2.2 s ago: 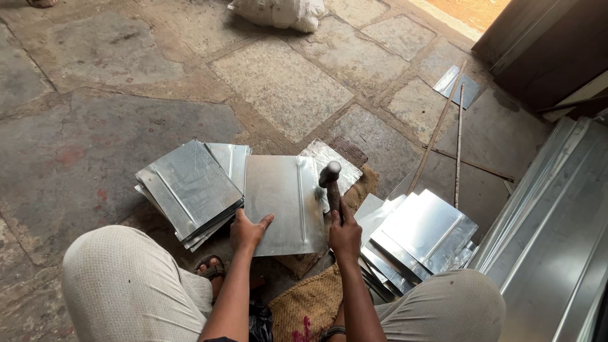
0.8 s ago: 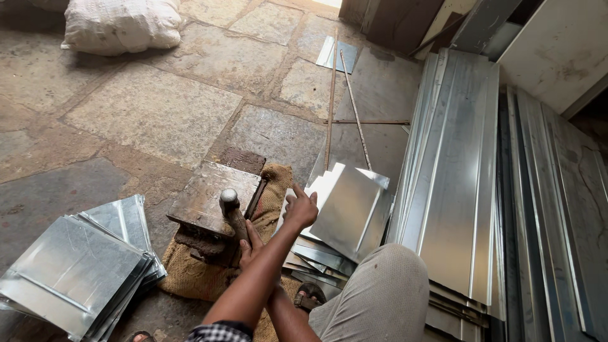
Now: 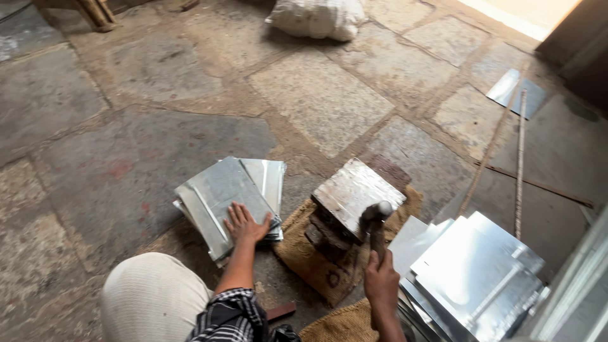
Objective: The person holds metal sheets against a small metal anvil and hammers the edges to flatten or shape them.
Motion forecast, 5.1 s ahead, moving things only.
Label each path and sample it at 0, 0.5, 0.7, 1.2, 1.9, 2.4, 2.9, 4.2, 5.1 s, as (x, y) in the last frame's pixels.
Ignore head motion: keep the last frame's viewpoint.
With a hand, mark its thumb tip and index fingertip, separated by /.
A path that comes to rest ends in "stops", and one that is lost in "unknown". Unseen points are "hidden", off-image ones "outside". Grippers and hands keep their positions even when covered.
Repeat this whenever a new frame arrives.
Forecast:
hammer with wooden handle: (377, 233) (376, 232) (374, 232) (373, 236) (421, 247) (406, 241) (393, 236) (470, 165) (540, 142)
ridged rectangular metal sheet: (223, 202) (240, 225) (238, 228) (214, 173) (323, 206) (325, 209) (321, 206) (321, 217) (320, 212)
left hand: (270, 214)/(240, 202) (278, 245)/(247, 239) (255, 255)/(241, 273) (232, 201)/(227, 199) (334, 239)/(363, 231) (306, 212)/(281, 215) (305, 210)/(285, 210) (305, 222)/(284, 219) (303, 219)/(279, 213)
right hand: (375, 255)/(379, 250) (374, 250)/(375, 254) (374, 251)/(374, 255) (360, 255)/(366, 257) (404, 252)/(403, 259) (403, 247)/(393, 264) (387, 250)/(382, 264) (462, 182)/(444, 194) (512, 184)/(481, 178)

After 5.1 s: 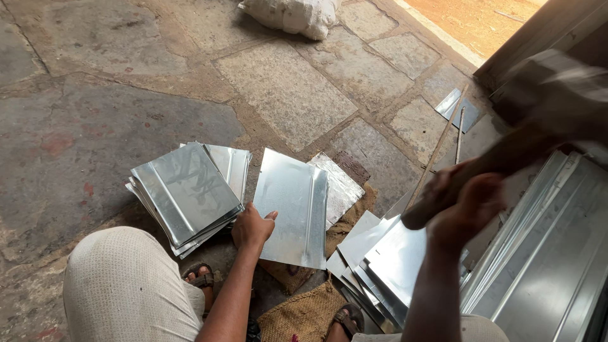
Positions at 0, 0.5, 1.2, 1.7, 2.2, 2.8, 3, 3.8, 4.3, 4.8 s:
hammer with wooden handle: (508, 152) (346, 207) (333, 207) (568, 177) (366, 189) (327, 212) (346, 196) (369, 196) (343, 214) (522, 196)
ridged rectangular metal sheet: (291, 208) (287, 205) (287, 198) (288, 195) (288, 190) (286, 181) (286, 180) (286, 177) (284, 175) (282, 173)
left hand: (276, 213)/(250, 207) (274, 212)/(249, 207) (274, 205)/(250, 204) (274, 200)/(248, 195) (274, 193)/(253, 193) (274, 184)/(255, 187) (273, 183)/(254, 186) (272, 179)/(255, 183) (272, 178)/(254, 183) (268, 177)/(249, 181)
right hand: (488, 184)/(456, 179) (340, 217)/(335, 225) (341, 220)/(343, 215) (578, 198)/(540, 160) (365, 215)/(359, 212) (327, 234)/(325, 239) (350, 222)/(340, 232) (369, 222)/(356, 229) (335, 233)/(332, 241) (471, 218)/(448, 199)

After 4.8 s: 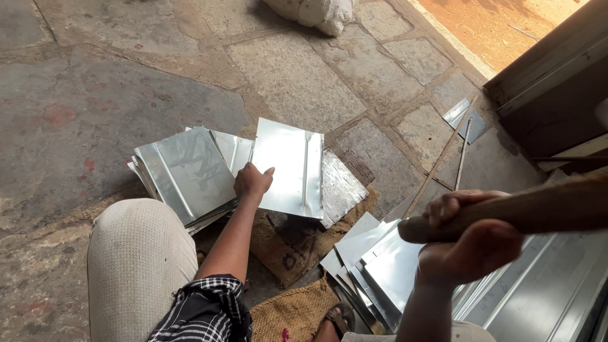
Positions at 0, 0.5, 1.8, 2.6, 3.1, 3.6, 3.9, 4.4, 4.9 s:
hammer with wooden handle: (541, 209) (363, 210) (347, 213) (333, 227) (442, 192) (416, 186) (337, 216) (332, 219) (486, 190)
right hand: (491, 227)/(465, 207) (364, 231)/(351, 241) (345, 238)/(339, 254) (339, 250)/(332, 265) (406, 227)/(392, 220) (402, 223)/(385, 227) (342, 236)/(335, 249) (335, 244)/(332, 257) (433, 230)/(413, 212)

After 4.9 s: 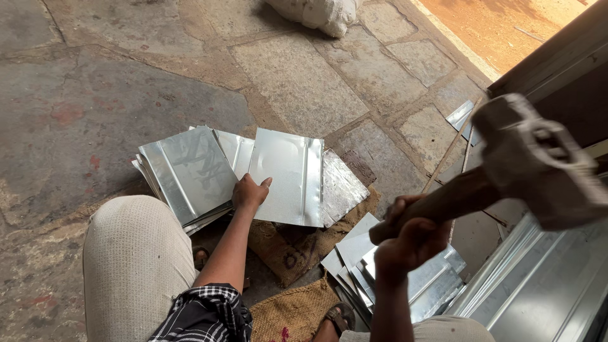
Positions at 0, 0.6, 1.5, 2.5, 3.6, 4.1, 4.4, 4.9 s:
hammer with wooden handle: (480, 187) (401, 181) (349, 209) (339, 209) (388, 197) (404, 189) (361, 198) (407, 186)
ridged rectangular metal sheet: (286, 177) (284, 176) (286, 176) (285, 179) (288, 191) stops
left hand: (271, 181)/(250, 183) (270, 181)/(249, 182) (270, 179)/(249, 180) (269, 183)/(249, 184) (271, 195)/(249, 194) stops
right hand: (427, 227)/(409, 209) (382, 215)/(370, 216) (348, 233)/(339, 242) (341, 235)/(332, 245) (372, 226)/(360, 224) (397, 227)/(378, 220) (354, 221)/(344, 222) (393, 221)/(377, 215)

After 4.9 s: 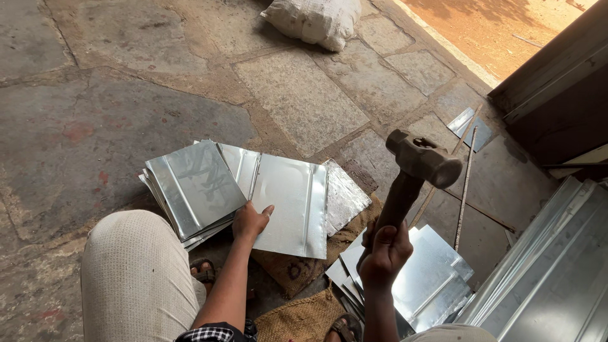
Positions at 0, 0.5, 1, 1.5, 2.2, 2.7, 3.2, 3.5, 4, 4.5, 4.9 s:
hammer with wooden handle: (404, 193) (390, 193) (356, 212) (345, 217) (405, 188) (369, 206) (341, 220) (353, 211) (428, 176) (358, 203) (348, 207)
right hand: (391, 228)/(375, 222) (384, 227)/(368, 229) (354, 244)/(345, 255) (346, 243)/(339, 258) (396, 226)/(380, 225) (371, 234)/(358, 245) (345, 243)/(338, 257) (352, 239)/(343, 251) (414, 216)/(396, 209) (361, 229)/(348, 238) (349, 232)/(341, 237)

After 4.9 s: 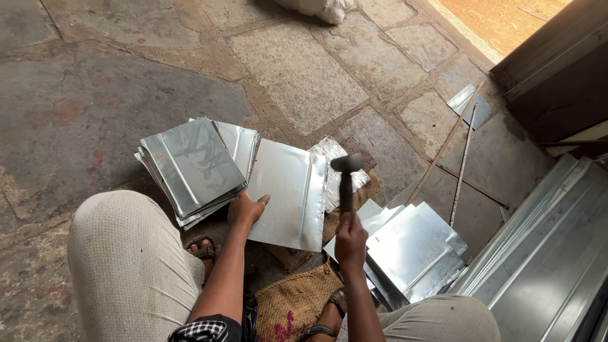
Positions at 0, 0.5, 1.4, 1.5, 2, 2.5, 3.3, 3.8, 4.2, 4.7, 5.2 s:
hammer with wooden handle: (346, 188) (352, 192) (442, 166) (470, 169) (364, 179) (345, 197) (541, 138) (378, 169) (372, 174) (450, 156) (362, 180)
ridged rectangular metal sheet: (287, 194) (287, 194) (288, 203) stops
left hand: (269, 197)/(244, 192) (269, 198)/(245, 192) (270, 206)/(247, 199) (269, 207)/(248, 203) (270, 206)/(250, 203) (269, 206)/(249, 203) stops
right hand: (346, 214)/(338, 218) (351, 216)/(340, 226) (431, 208)/(406, 200) (439, 210)/(417, 193) (366, 208)/(354, 218) (349, 216)/(340, 231) (494, 186)/(463, 161) (382, 197)/(369, 204) (366, 196)/(355, 194) (429, 196)/(408, 187) (363, 210)/(354, 220)

